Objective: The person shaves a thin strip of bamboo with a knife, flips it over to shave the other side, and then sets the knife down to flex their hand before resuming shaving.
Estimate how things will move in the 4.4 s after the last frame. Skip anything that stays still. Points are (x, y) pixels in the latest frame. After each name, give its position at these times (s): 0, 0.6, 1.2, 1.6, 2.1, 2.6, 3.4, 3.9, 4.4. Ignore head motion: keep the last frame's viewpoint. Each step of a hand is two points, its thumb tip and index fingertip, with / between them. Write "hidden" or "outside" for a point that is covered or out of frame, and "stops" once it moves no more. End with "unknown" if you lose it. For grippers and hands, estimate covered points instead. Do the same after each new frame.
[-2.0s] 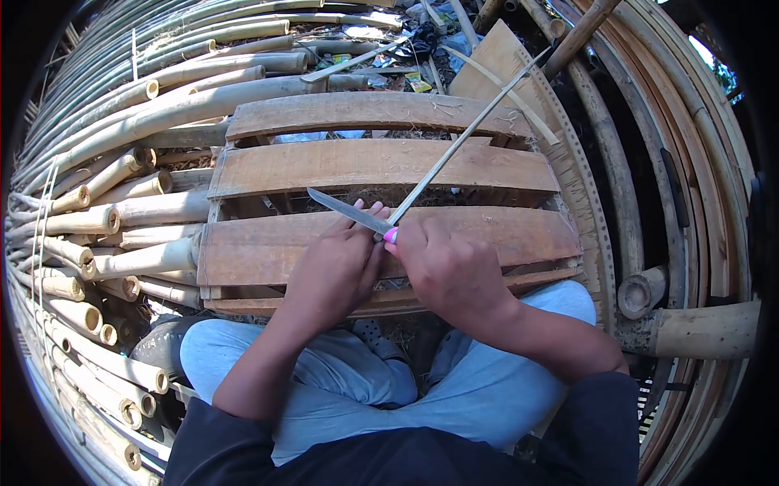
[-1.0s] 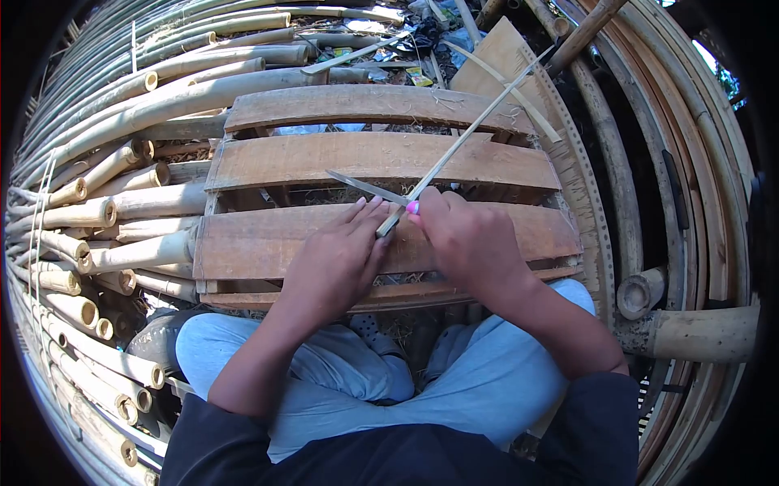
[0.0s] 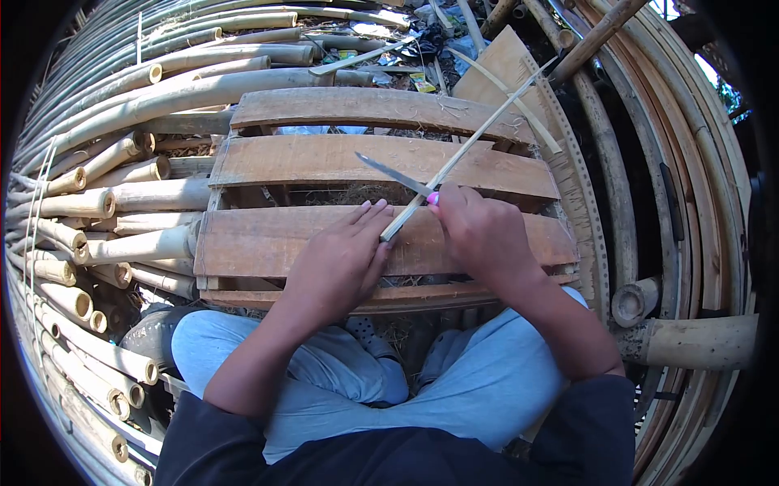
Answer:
knife with pink handle: (410, 183) (422, 171) (453, 140) (435, 155) (438, 145) (477, 133) (477, 115) (440, 146) (395, 193)
thin bamboo strip: (466, 146) (470, 143) (471, 146) (466, 149) (471, 145) (477, 148) (475, 122) (471, 124) (463, 123)
left hand: (382, 243)/(391, 210) (380, 242)/(393, 215) (378, 240)/(394, 210) (383, 235)/(392, 209) (383, 234)/(389, 211) (389, 236)/(395, 212) (377, 237)/(384, 215) (381, 234)/(389, 220) (375, 226)/(381, 228)
right hand: (436, 199)/(457, 201) (446, 190)/(462, 194) (468, 161)/(481, 168) (455, 176)/(468, 180) (462, 162)/(473, 167) (487, 145)/(498, 155) (501, 114)/(511, 123) (458, 154)/(472, 159) (419, 205)/(439, 207)

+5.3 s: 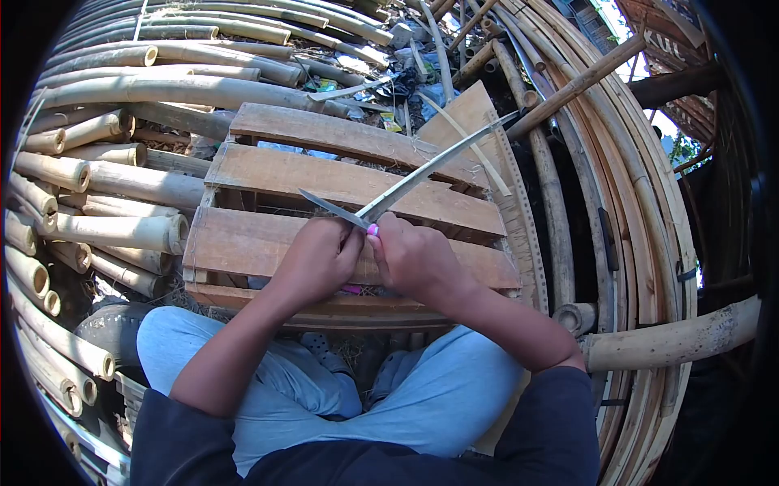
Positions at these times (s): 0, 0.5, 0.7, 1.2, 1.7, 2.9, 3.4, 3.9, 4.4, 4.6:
knife with pink handle: (352, 217) (380, 195) (380, 195) (383, 196) (379, 202) (400, 191) (409, 185) (446, 165) (445, 154) (455, 150)
left hand: (359, 226)/(354, 231) (365, 232)/(362, 239) (364, 233)/(361, 238) (364, 227)/(364, 233) (362, 234)/(361, 241) (366, 231)/(364, 236) stops
right hand: (368, 238)/(386, 236) (387, 225)/(403, 229) (395, 215)/(411, 221) (396, 222)/(412, 225) (393, 228)/(408, 229) (412, 205)/(425, 208) (429, 187)/(439, 189) (455, 171)/(460, 179) (453, 167)/(458, 171) (459, 163)/(464, 169)

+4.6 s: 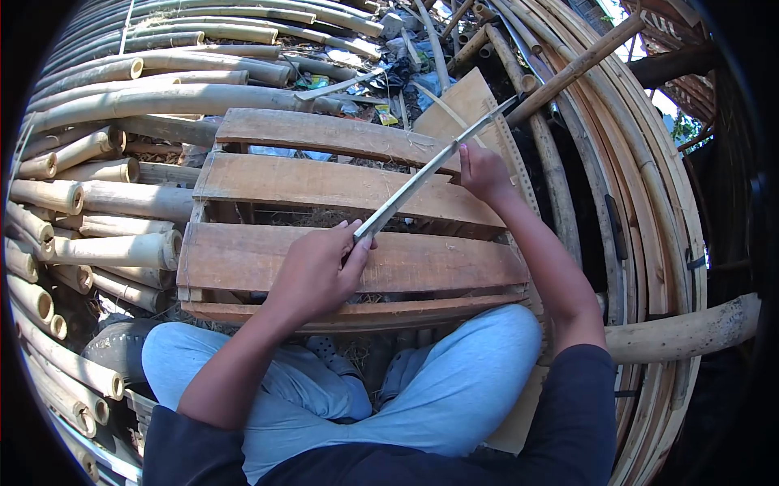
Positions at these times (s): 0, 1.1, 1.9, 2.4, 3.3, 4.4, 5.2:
knife with pink handle: (453, 142) (476, 129) (449, 148) (480, 137) (411, 188) (498, 248) (510, 143)
thin bamboo strip: (433, 164) (436, 162) (434, 164) (435, 161) (446, 170) (447, 172) (456, 176)
right hand: (457, 156)/(463, 161) (482, 133)/(488, 143) (466, 143)/(472, 149) (484, 139)/(488, 148) (427, 219)/(426, 220) (507, 265)/(504, 265) (501, 144)/(500, 145)

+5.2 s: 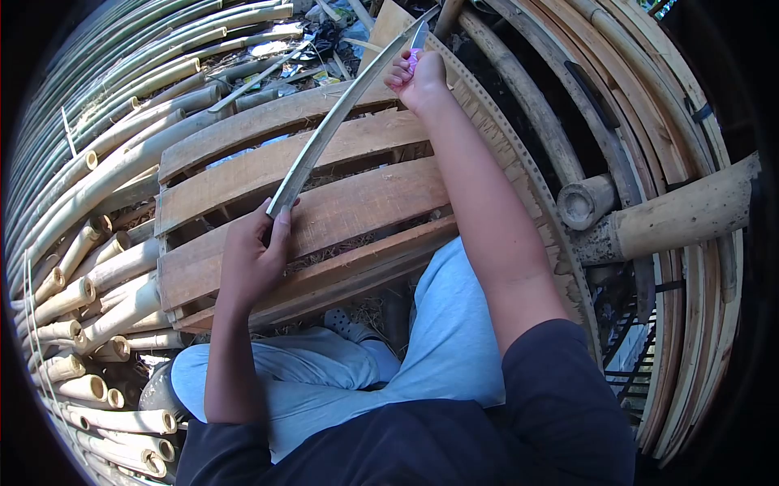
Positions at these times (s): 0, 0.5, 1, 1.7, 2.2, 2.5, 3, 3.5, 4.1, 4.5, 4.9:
knife with pink handle: (416, 47) (372, 49) (364, 60) (359, 60) (385, 46) (393, 43) (394, 49) (375, 55) (388, 53) stops
thin bamboo strip: (343, 107) (345, 104) (336, 116) (336, 108) (350, 98) (352, 93) (354, 99) (342, 115) (355, 109) (359, 105) (404, 54)
left hand: (287, 211)/(294, 203) (285, 212)/(284, 220) (276, 207)/(272, 171) (606, 60)/(644, 37) (608, 195)/(637, 151) (538, 309)/(575, 240) (485, 292)/(455, 210) (643, 64)/(658, 64) (575, 266)/(590, 163) (511, 356)/(486, 296) (643, 299)/(669, 218)
right hand: (408, 53)/(405, 54) (375, 55)/(366, 73) (340, 87)/(354, 89) (342, 86)/(352, 84) (358, 70)/(374, 71) (366, 64)/(378, 65) (370, 67)/(379, 69) (354, 81)/(366, 80) (362, 78)/(377, 80) (366, 74)/(378, 73) (355, 71)/(375, 64)

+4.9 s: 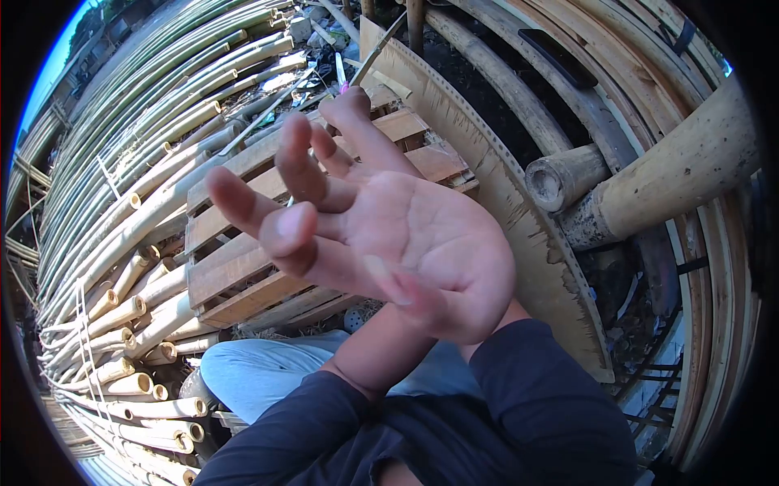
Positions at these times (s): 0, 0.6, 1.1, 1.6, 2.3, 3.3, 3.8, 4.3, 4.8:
knife with pink handle: (342, 79) (365, 69) (339, 83) (319, 91) (287, 21) (310, 85) (436, 187) (261, 166) (247, 203)
thin bamboo strip: (360, 73) (342, 117) (314, 137) (301, 143) (283, 132) (281, 146) (297, 132) (283, 142) (269, 156)
left hand: (363, 285)/(274, 193) (396, 313)/(360, 298) (292, 211)/(272, 179) (263, 222)/(259, 206) (249, 215)/(245, 203) (246, 232)/(245, 236) (246, 228)/(247, 241) (244, 232)/(250, 233) (249, 238)/(251, 220)
right hand: (319, 101)/(340, 88) (341, 91)/(355, 93) (317, 108)/(328, 105) (313, 121)/(323, 117) (273, 29)/(283, 24) (319, 104)/(319, 117) (417, 210)/(442, 200) (273, 170)/(289, 169) (253, 184)/(277, 193)

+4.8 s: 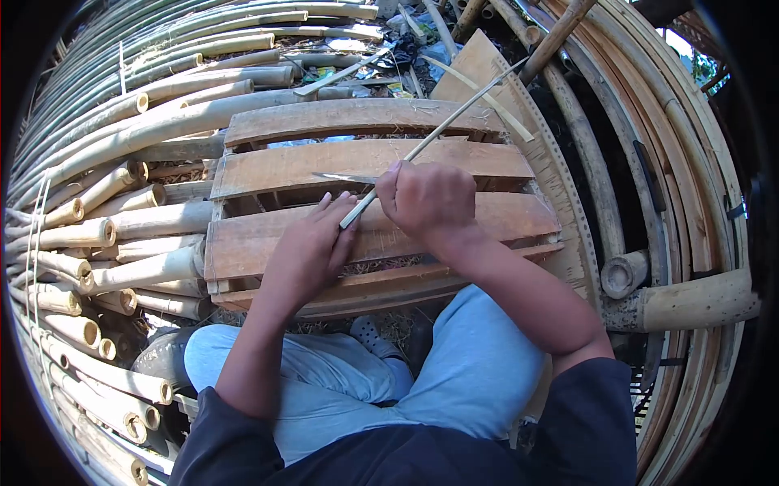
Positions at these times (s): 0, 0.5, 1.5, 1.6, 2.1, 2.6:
knife with pink handle: (365, 180) (392, 167) (411, 144) (420, 140) (433, 132) (457, 122)
right hand: (393, 162)/(411, 187) (426, 144)/(439, 171) (434, 134)/(444, 151) (441, 132)/(449, 148) (454, 116)/(462, 132) (465, 116)/(471, 128)

